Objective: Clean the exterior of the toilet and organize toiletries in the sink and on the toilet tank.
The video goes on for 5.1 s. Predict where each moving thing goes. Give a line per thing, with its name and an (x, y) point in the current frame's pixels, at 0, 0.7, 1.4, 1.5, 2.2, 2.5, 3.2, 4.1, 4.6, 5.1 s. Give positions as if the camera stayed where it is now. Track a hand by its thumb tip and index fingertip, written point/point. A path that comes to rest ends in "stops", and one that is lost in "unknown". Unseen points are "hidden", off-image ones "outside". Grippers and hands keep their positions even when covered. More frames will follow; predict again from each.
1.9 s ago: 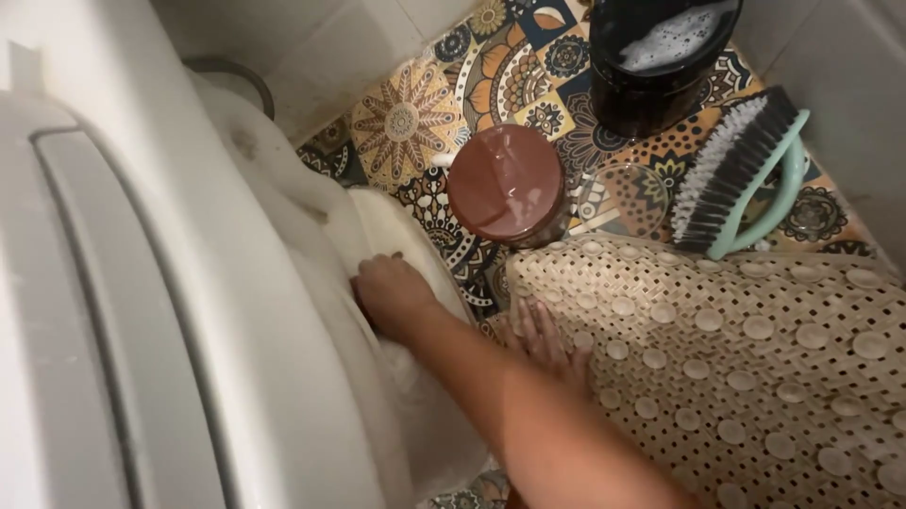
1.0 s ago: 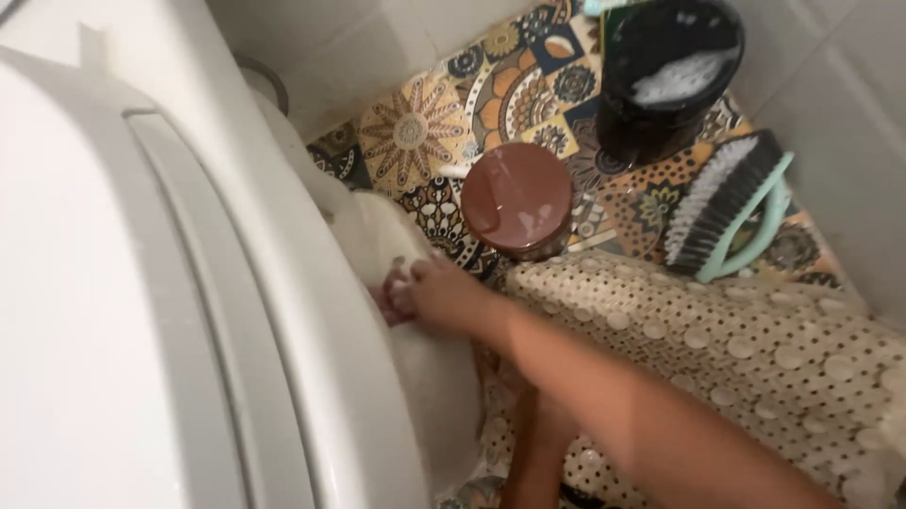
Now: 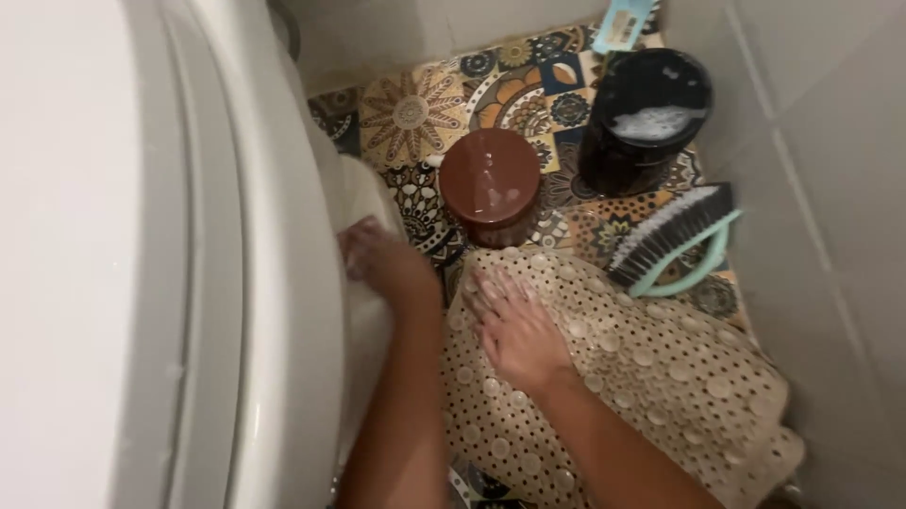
pink sponge: (360, 240) (363, 252) (384, 228) (387, 226) (373, 213) (389, 290) (330, 269) (314, 202) (334, 278) (359, 211)
left hand: (394, 248)/(354, 228) (391, 259)/(371, 236) (411, 250)/(389, 219) (420, 250)/(402, 217) (423, 259)/(403, 224) (425, 321)/(400, 291) (347, 250)/(320, 246) (374, 204)/(327, 184) (377, 279)/(349, 273) (380, 220)/(364, 197)

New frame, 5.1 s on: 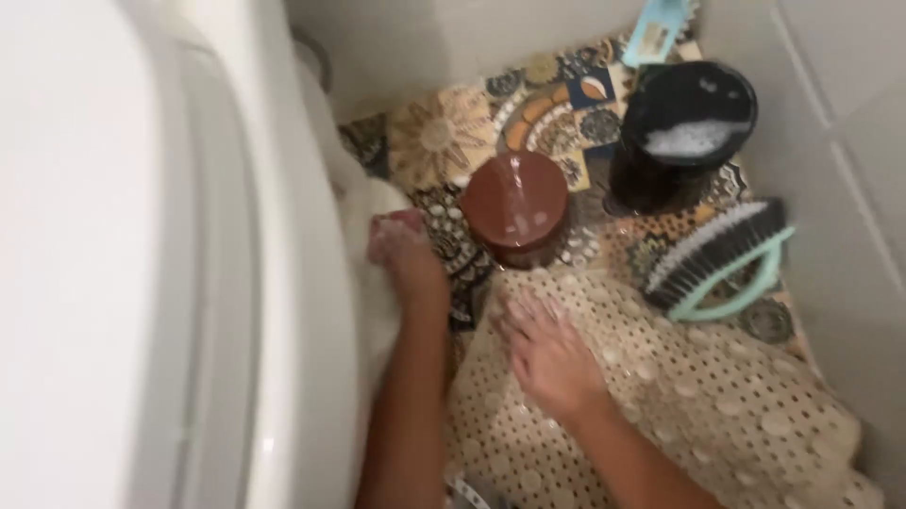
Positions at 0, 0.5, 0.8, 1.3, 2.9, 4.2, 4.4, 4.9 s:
pink sponge: (398, 226) (381, 270) (390, 272) (412, 251) (436, 373) (477, 396) (484, 401) (510, 331)
left hand: (418, 234)/(402, 212) (400, 278)/(395, 281) (401, 270)/(381, 269) (426, 268)/(395, 241) (446, 357)/(447, 376) unknown
right hand: (518, 342)/(511, 309) (513, 340)/(498, 309) (514, 340)/(495, 305) (513, 336)/(498, 306) (517, 342)/(501, 311) (492, 318)/(481, 298) (518, 333)/(462, 322) (496, 318)/(477, 318)

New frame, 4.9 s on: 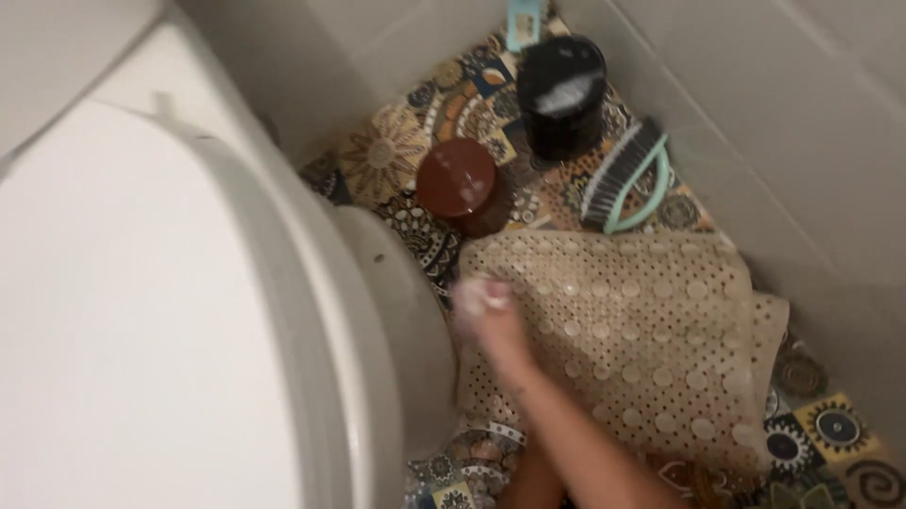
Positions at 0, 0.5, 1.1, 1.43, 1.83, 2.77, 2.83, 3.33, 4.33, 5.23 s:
pink sponge: (488, 294) (365, 289) (382, 369) hidden hidden hidden hidden hidden hidden hidden
left hand: (579, 381)/(529, 336) (556, 387)/(506, 331) (394, 364)/(382, 354) (381, 344)/(410, 320) (393, 382)/(434, 362) outside outside outside outside outside
right hand: (474, 287)/(461, 294) (396, 311)/(368, 307) (373, 360)/(388, 336) (350, 289)/(351, 262) (418, 348)/(397, 344) (468, 379)/(474, 393) (449, 389)/(461, 400) outside (350, 432)/(368, 424) unknown

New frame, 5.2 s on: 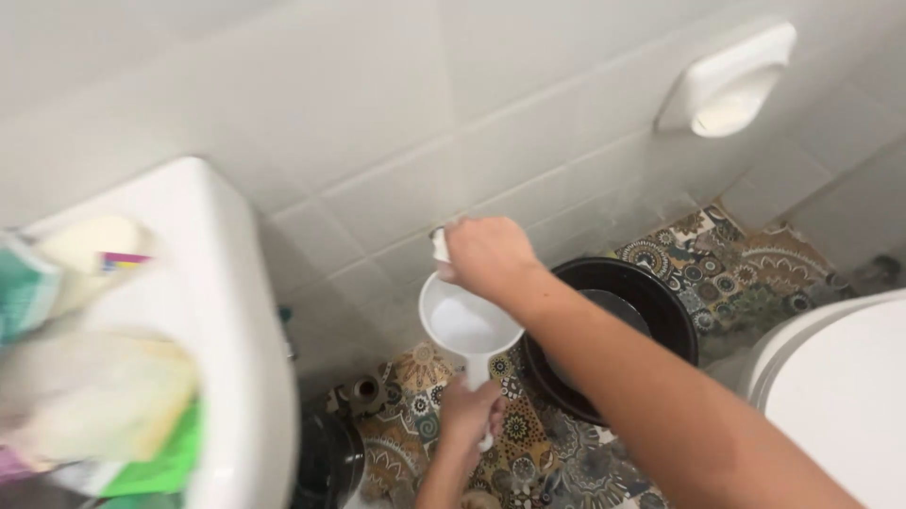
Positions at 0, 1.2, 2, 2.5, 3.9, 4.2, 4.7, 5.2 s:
pink sponge: hidden (476, 318) (455, 323) (471, 320) hidden (481, 338) (528, 318) (582, 295)
white plastic water dipper: (470, 314) (475, 315) (463, 310) (468, 308) (465, 375) (420, 360) (489, 307) (522, 291)
left hand: (499, 390)/(491, 380) (516, 389)/(513, 394) (509, 390)/(504, 391) (507, 387)/(504, 387) (452, 496)/(448, 465) (461, 452)/(448, 445) (486, 349)/(487, 362) (491, 311)/(472, 327)
right hand: (439, 260)/(465, 242) (473, 318)/(461, 289) (455, 342)/(443, 317) (469, 313)/(457, 294) (506, 355)/(494, 363) (470, 303)/(471, 321) (527, 325)/(546, 317) (559, 305)/(567, 307)

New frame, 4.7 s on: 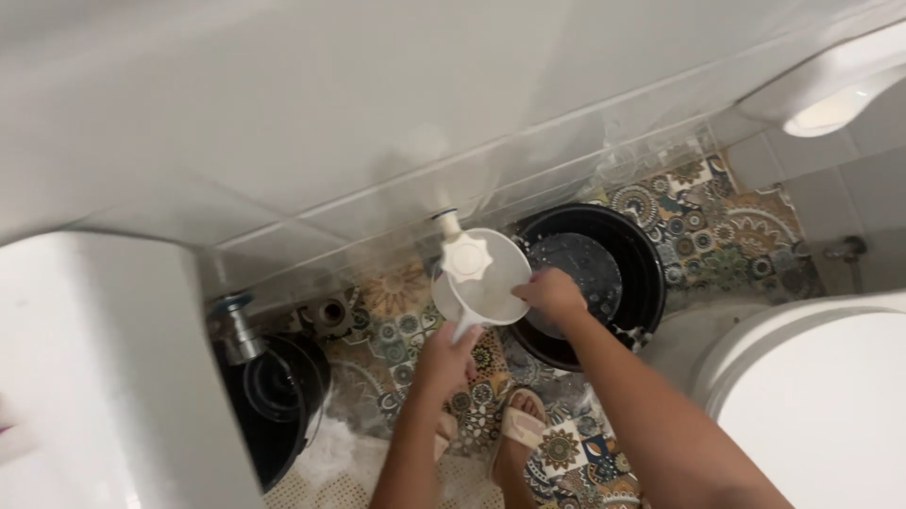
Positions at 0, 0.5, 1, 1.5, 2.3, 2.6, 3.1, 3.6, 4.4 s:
pink sponge: (518, 286) (580, 274) (576, 290) (484, 297) (463, 301) (472, 299) (489, 308) (505, 315) (458, 271)
white plastic water dipper: (481, 279) (514, 260) (513, 261) (460, 303) (470, 298) (475, 293) (469, 292) (455, 318) (435, 308)
left hand: (476, 327)/(473, 334) (477, 265)/(453, 275) (473, 253)/(457, 247) (468, 340)/(460, 356) (495, 344)/(479, 348) (498, 342)/(479, 347) (493, 341)/(467, 345) (474, 385)/(455, 380) (465, 358)/(453, 356)
right hand: (514, 290)/(534, 281) (554, 281)/(562, 285) (553, 286)/(561, 290) (475, 262)/(469, 257) (454, 284)/(443, 283) (464, 264)/(455, 284) (459, 282)/(455, 282) (512, 282)/(511, 288) (464, 228)/(456, 242)

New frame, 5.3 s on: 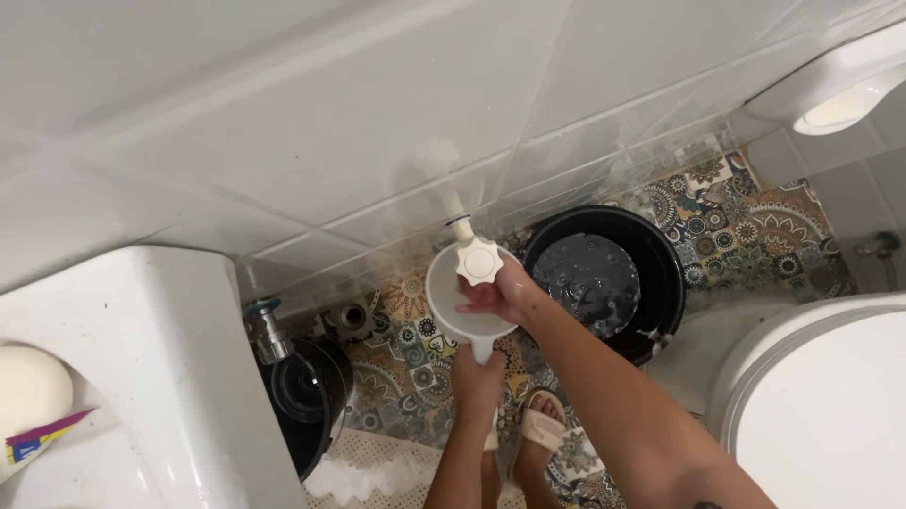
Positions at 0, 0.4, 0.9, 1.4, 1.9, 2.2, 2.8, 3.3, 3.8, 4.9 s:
pink sponge: (480, 294) (481, 296) (483, 302) (477, 297) (548, 323) (524, 315) (472, 299) (466, 304) (474, 304) (479, 297)
white plastic water dipper: (474, 296) (481, 287) (473, 291) (481, 287) (493, 327) (512, 345) (429, 349) (450, 321) (457, 311) (468, 297)
left hand: (501, 356)/(491, 349) (502, 348)/(493, 346) (494, 353)/(484, 345) (496, 351)/(486, 345) (494, 396)/(481, 401) (473, 431)/(464, 419) (453, 395)/(454, 399) (476, 361)/(477, 370) (482, 356)/(482, 366) (488, 354)/(488, 366)
right hand: (479, 244)/(457, 261) (472, 262)/(468, 269) (467, 272)/(456, 275) (469, 252)/(470, 268) (552, 296)/(538, 300) (526, 305)/(509, 310) (459, 261)/(452, 268) (458, 255)/(464, 278) (474, 253)/(452, 268) (469, 266)/(462, 272)

